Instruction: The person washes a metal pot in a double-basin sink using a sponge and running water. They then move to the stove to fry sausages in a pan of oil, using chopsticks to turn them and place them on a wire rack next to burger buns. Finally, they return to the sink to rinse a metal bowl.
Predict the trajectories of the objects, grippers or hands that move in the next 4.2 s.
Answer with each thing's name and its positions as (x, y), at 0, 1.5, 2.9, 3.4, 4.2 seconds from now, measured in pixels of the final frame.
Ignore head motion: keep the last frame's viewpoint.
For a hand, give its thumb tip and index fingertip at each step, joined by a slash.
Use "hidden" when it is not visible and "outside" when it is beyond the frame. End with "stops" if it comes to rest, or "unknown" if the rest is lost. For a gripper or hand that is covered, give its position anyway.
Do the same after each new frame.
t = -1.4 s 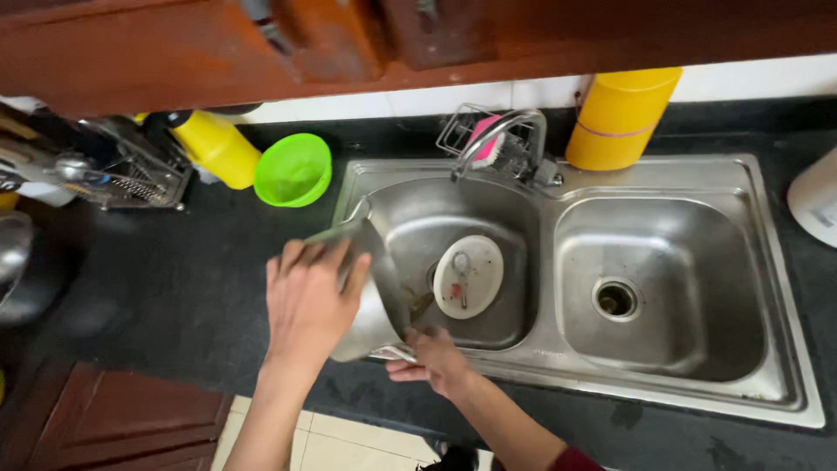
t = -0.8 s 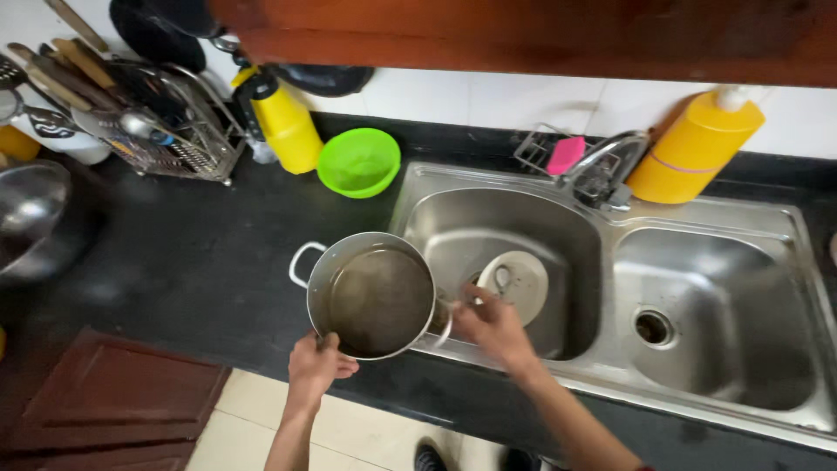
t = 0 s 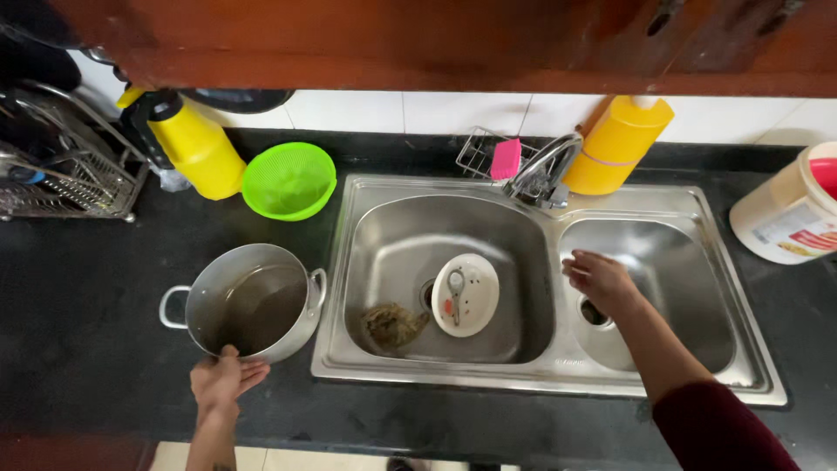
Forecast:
left hand: (235, 351)/(254, 365) (418, 391)/(415, 353) outside outside outside
right hand: (561, 270)/(559, 244) (516, 329)/(506, 312) outside outside outside

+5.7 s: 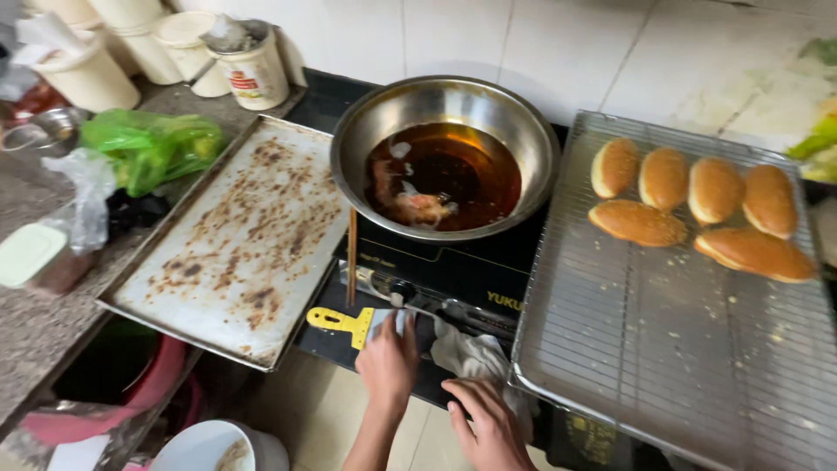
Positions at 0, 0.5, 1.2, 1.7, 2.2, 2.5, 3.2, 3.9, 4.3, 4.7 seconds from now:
pair of wooden chopsticks: (352, 256) (352, 243) (295, 329) (389, 291) (368, 122) (368, 126) (382, 124) (379, 133) (372, 154) (389, 177)
fried sausage: (383, 182) (383, 182) (383, 182) (383, 182) (383, 182) (381, 181) (379, 182) (386, 154) (404, 130) (420, 144)
left hand: (404, 317)/(387, 307) (354, 281)/(365, 290) (253, 423)/(280, 407) (371, 282)/(377, 330) (375, 110)/(360, 149) (372, 128)/(355, 142) (387, 128)/(371, 136) (372, 129)/(361, 154) (371, 151)/(369, 171) (390, 170)/(394, 172)
right hand: (452, 401)/(442, 383) (402, 347)/(393, 342) (282, 340)/(269, 350) (428, 269)/(393, 282) (614, 264)/(575, 278) (630, 268)/(594, 278) (614, 265)/(583, 277) (612, 262)/(581, 275) (615, 251)/(584, 262) (612, 205)/(589, 217)

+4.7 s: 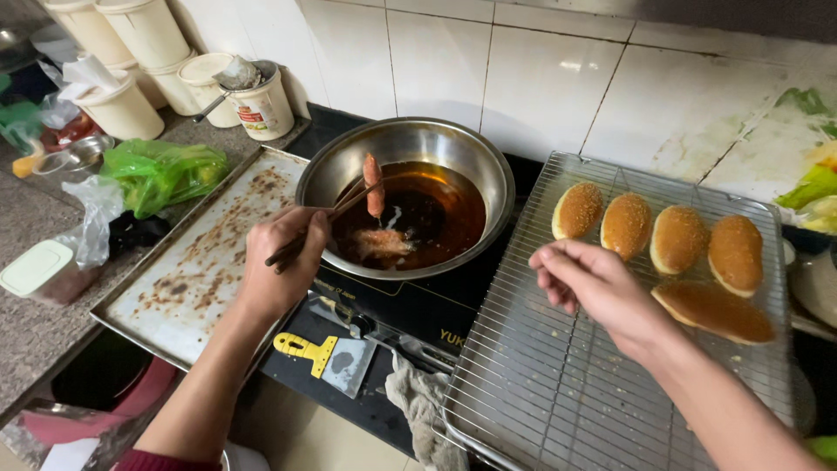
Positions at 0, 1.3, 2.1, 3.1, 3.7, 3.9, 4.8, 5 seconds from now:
pair of wooden chopsticks: (320, 222) (296, 248) (310, 247) (309, 248) (311, 246) stops
fried sausage: (374, 186) (345, 202) (348, 207) (339, 202) (332, 203) (332, 202) (334, 194) (333, 201)
left hand: (322, 215)/(331, 216) (291, 249)/(302, 253) (308, 247)/(307, 263) (309, 251)/(306, 264) (311, 250)/(309, 267) (312, 251)/(310, 264) (315, 250)/(314, 265) (322, 253)/(315, 264)
right hand: (547, 257)/(529, 268) (601, 280)/(586, 292) (616, 283)/(603, 295) (617, 289)/(602, 300) (626, 295)/(611, 307) (628, 295)/(613, 307) (720, 288)/(701, 301) (727, 293)/(707, 305)

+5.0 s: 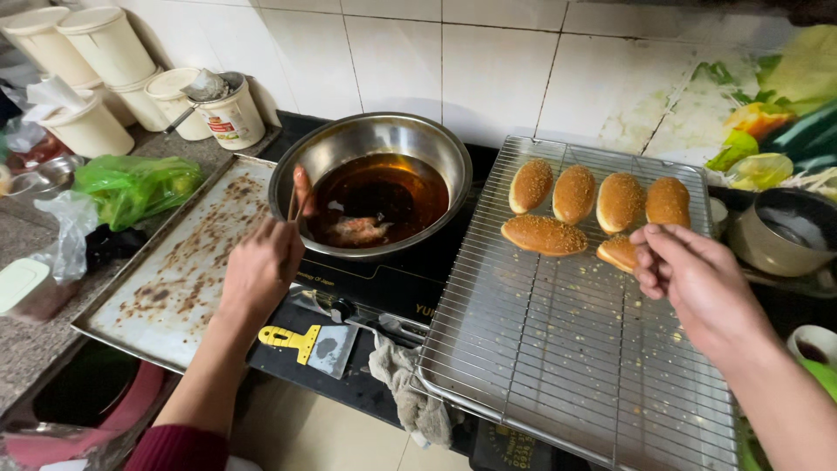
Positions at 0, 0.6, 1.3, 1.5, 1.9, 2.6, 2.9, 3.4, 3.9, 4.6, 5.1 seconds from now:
pair of wooden chopsticks: (290, 229) (473, 260) (578, 272) (576, 275) (585, 280) (332, 196) (346, 196) (347, 191) (296, 173) (343, 191) (338, 190)
fried sausage: (303, 191) (546, 232) (613, 311) (620, 312) (622, 314) stops
fried sausage: (357, 225) (357, 225) (357, 225) (357, 225) (357, 225) (357, 225) (357, 225) (349, 211) (354, 189) stops
left hand: (296, 236)/(290, 248) (483, 253)/(485, 265) (586, 259)/(573, 290) (583, 258)/(565, 293) (598, 268)/(576, 298) (351, 194)/(344, 208) (356, 196)/(348, 215) (351, 189)/(332, 199) (302, 164)/(289, 191) (351, 186)/(343, 205) (344, 182)/(334, 208)
right hand: (649, 233)/(634, 246) (750, 245)/(736, 251) (790, 304)/(772, 308) (774, 292)/(756, 297) (760, 284)/(741, 288) (678, 252)/(663, 258) (688, 257)/(668, 261) (700, 263)/(678, 268) (690, 249)/(668, 255) (707, 272)/(688, 273) (700, 269)/(681, 273)

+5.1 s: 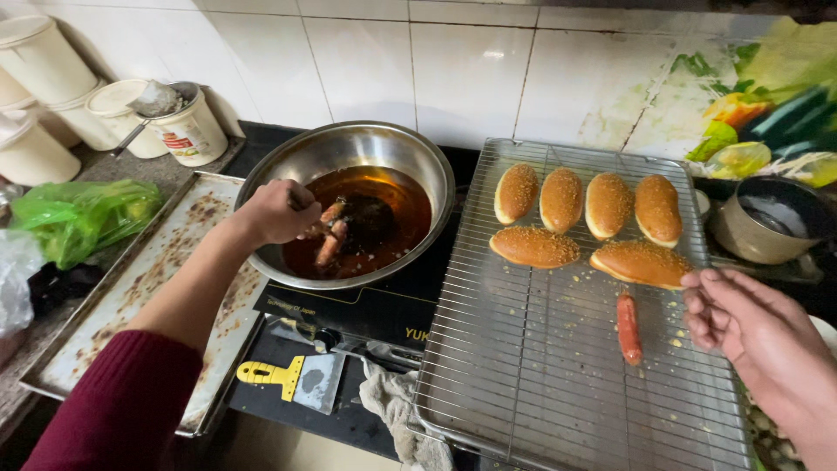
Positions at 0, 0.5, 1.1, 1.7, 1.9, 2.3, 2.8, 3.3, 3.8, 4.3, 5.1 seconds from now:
pair of wooden chopsticks: (311, 216) (287, 241) (265, 271) (274, 272) (285, 277) (295, 290) (294, 291) (292, 289) (296, 287) (300, 282) (263, 277)
fried sausage: (331, 245) (322, 227) (296, 221) (300, 217) (311, 223) (321, 230) (318, 233) (315, 231) (322, 229) (325, 231) (273, 237)
left hand: (318, 207)/(309, 236) (284, 240)/(282, 265) (259, 274)/(260, 289) (274, 277)/(281, 270) (286, 282)/(291, 278) (295, 292)/(298, 295) (291, 296)/(299, 286) (289, 295)/(298, 287) (296, 288)/(301, 286) (293, 280)/(299, 290) (274, 276)/(270, 289)
right hand: (703, 282)/(683, 286) (675, 263)/(654, 271) (669, 261)/(648, 269) (671, 260)/(648, 269) (659, 259)/(637, 268) (635, 257)/(618, 266) (635, 259)/(618, 269) (633, 262)/(616, 274) (590, 262)/(576, 270) (553, 239)/(542, 251) (569, 251)/(557, 260)

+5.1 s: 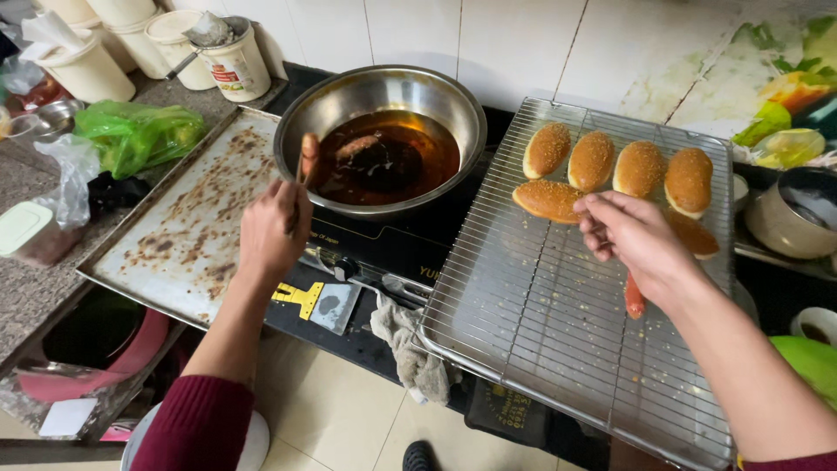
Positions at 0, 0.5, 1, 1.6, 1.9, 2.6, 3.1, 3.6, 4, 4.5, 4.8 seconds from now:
pair of wooden chopsticks: (297, 194) (300, 196) (303, 192) (342, 188) (506, 245) (566, 256) (503, 191) (338, 109) (352, 111) (343, 108) (339, 107)
fried sausage: (309, 160) (314, 153) (321, 148) (371, 127) (574, 243) (612, 283) stops
fried sausage: (357, 147) (357, 147) (357, 147) (357, 147) (357, 147) (357, 147) (357, 147) (357, 147) (357, 141) (354, 138) (353, 124)
left hand: (306, 193)/(302, 206) (303, 193)/(297, 207) (306, 194)/(303, 205) (343, 188)/(349, 186) (517, 236)/(511, 266) (569, 237)/(575, 257) (515, 186)/(526, 199) (349, 102)/(347, 119) (361, 104)/(348, 110) (353, 101)/(344, 116) (337, 97)/(325, 112)
right hand: (587, 204)/(574, 212) (589, 208)/(576, 215) (588, 209)/(576, 217) (652, 204)/(640, 207) (736, 209)/(725, 214) (747, 242)/(731, 246) (718, 224)/(703, 231) (673, 214)/(651, 220) (681, 231)/(662, 235) (673, 241)/(652, 244) (657, 224)/(637, 230)

